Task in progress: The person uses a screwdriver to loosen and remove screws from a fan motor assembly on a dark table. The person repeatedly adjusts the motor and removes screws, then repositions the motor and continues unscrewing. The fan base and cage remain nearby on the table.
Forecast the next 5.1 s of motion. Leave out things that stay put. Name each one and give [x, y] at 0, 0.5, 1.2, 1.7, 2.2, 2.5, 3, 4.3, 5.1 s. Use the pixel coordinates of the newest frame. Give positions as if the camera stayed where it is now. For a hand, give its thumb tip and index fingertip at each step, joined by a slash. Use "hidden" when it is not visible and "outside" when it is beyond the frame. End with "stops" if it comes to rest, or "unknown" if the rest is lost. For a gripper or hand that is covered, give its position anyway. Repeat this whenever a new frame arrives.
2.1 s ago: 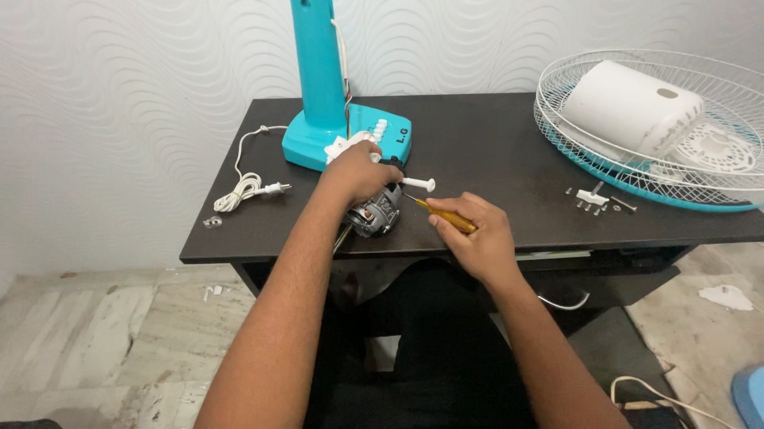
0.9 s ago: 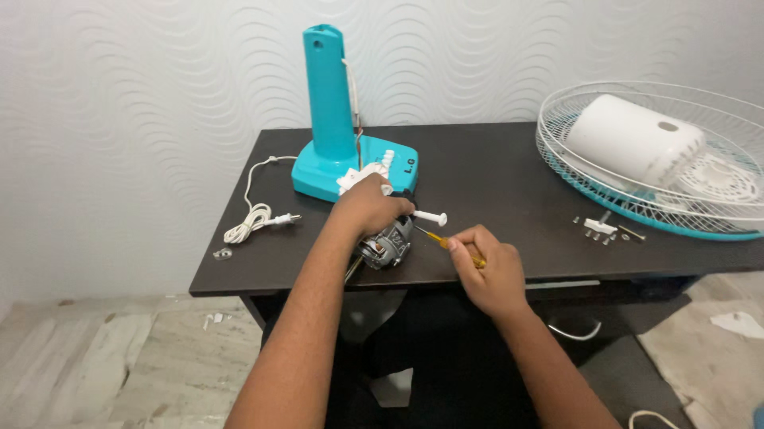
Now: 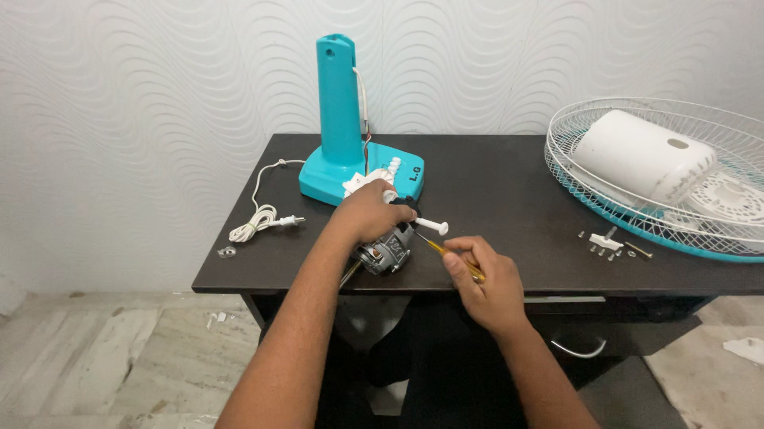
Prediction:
yellow-handled screwdriver: [451, 256] [450, 256] [452, 259] [454, 260] [456, 260] [454, 261] [451, 262] [456, 265] [453, 229]
left hand: [413, 219]/[389, 192] [411, 218]/[390, 194] [414, 220]/[391, 195] [426, 217]/[395, 197] [412, 210]/[419, 200] [415, 211]/[420, 203] [418, 210]/[424, 206] [416, 212]/[424, 207] [419, 209]/[424, 200]
right hand: [446, 255]/[447, 252] [442, 263]/[446, 249] [445, 256]/[448, 249] [448, 256]/[449, 251] [448, 257]/[448, 251] [449, 256]/[451, 250] [444, 264]/[454, 251] [448, 266]/[450, 255] [427, 232]/[431, 219]

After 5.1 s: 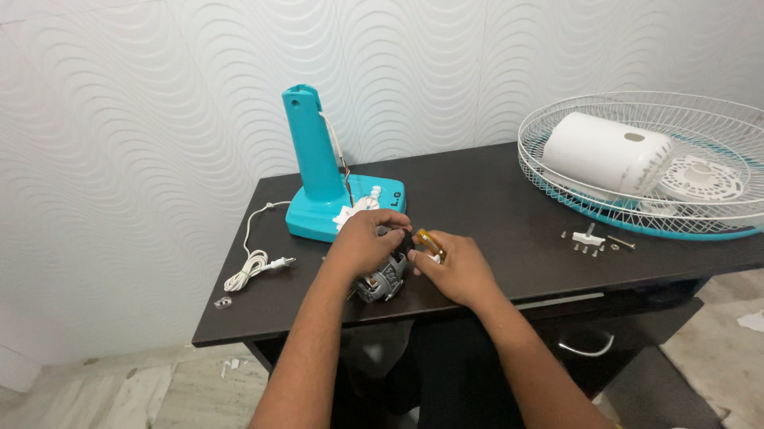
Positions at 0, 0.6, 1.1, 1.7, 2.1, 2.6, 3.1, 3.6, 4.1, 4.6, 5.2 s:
left hand: [400, 234]/[404, 224] [397, 232]/[402, 228] [402, 228]/[404, 228] [392, 233]/[389, 227] [391, 233]/[388, 227] [389, 232]/[387, 226] [390, 231]/[388, 224] [390, 231]/[387, 225] [388, 230]/[386, 224] [388, 231]/[373, 200] [390, 228]/[385, 210]
right hand: [410, 254]/[413, 241] [412, 256]/[418, 254] [422, 241]/[431, 264] [431, 249]/[435, 251] [427, 260]/[431, 258] [426, 267]/[423, 261] [425, 261]/[426, 258] [423, 262]/[422, 257] [425, 254]/[433, 258] [436, 248]/[436, 258] [432, 255]/[436, 260]

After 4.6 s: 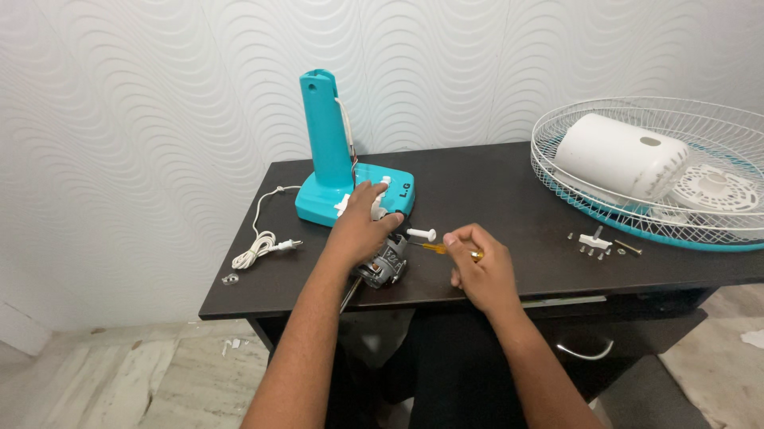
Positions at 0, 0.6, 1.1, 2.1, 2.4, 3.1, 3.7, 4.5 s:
left hand: [398, 218]/[386, 186] [401, 215]/[397, 197] [403, 230]/[384, 206] [398, 233]/[391, 213] [397, 231]/[389, 211] [399, 230]/[390, 209] [398, 232]/[390, 210] [400, 236]/[396, 213]
right hand: [447, 238]/[446, 248] [442, 245]/[446, 250] [440, 248]/[439, 254] [430, 253]/[431, 247] [432, 250]/[436, 249] [430, 256]/[431, 245] [436, 253]/[434, 250] [437, 264]/[438, 261]

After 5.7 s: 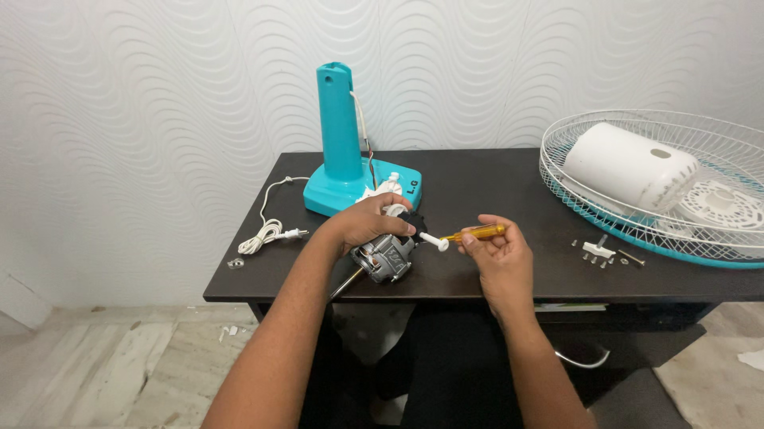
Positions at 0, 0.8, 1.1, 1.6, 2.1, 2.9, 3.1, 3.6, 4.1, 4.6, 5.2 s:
yellow-handled screwdriver: [467, 235] [463, 233] [461, 224] [458, 219] [448, 214] [443, 213] [446, 213] [468, 241] [458, 253] stops
right hand: [467, 234]/[477, 217] [465, 232]/[477, 213] [460, 221]/[474, 197] [458, 219]/[470, 192] [448, 209]/[461, 185] [443, 209]/[456, 185] [445, 209]/[458, 185] [467, 230]/[467, 233] [452, 253]/[449, 248] [455, 252]/[455, 250] [453, 255]/[454, 254]

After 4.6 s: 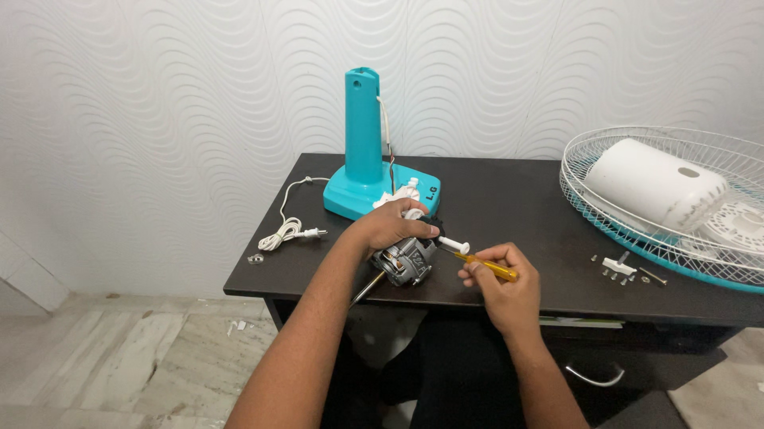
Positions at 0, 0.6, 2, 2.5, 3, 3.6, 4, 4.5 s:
right hand: [476, 260]/[475, 258] [473, 263]/[474, 262] [475, 263]/[462, 257] [470, 262]/[469, 266] [468, 268]/[467, 268] [468, 270]/[466, 263] [466, 273]/[467, 271] [465, 274]/[466, 273]

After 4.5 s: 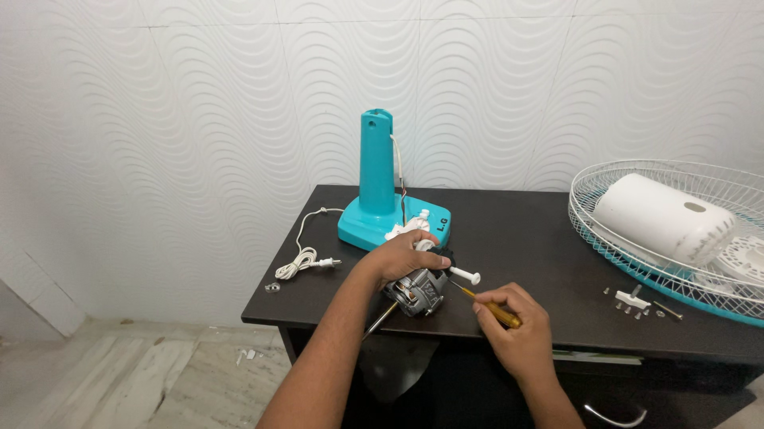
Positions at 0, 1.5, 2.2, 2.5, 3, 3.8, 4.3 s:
left hand: [448, 266]/[438, 245] [448, 266]/[440, 245] [453, 258]/[437, 244] [447, 249]/[437, 245] [441, 252]/[439, 243] stops

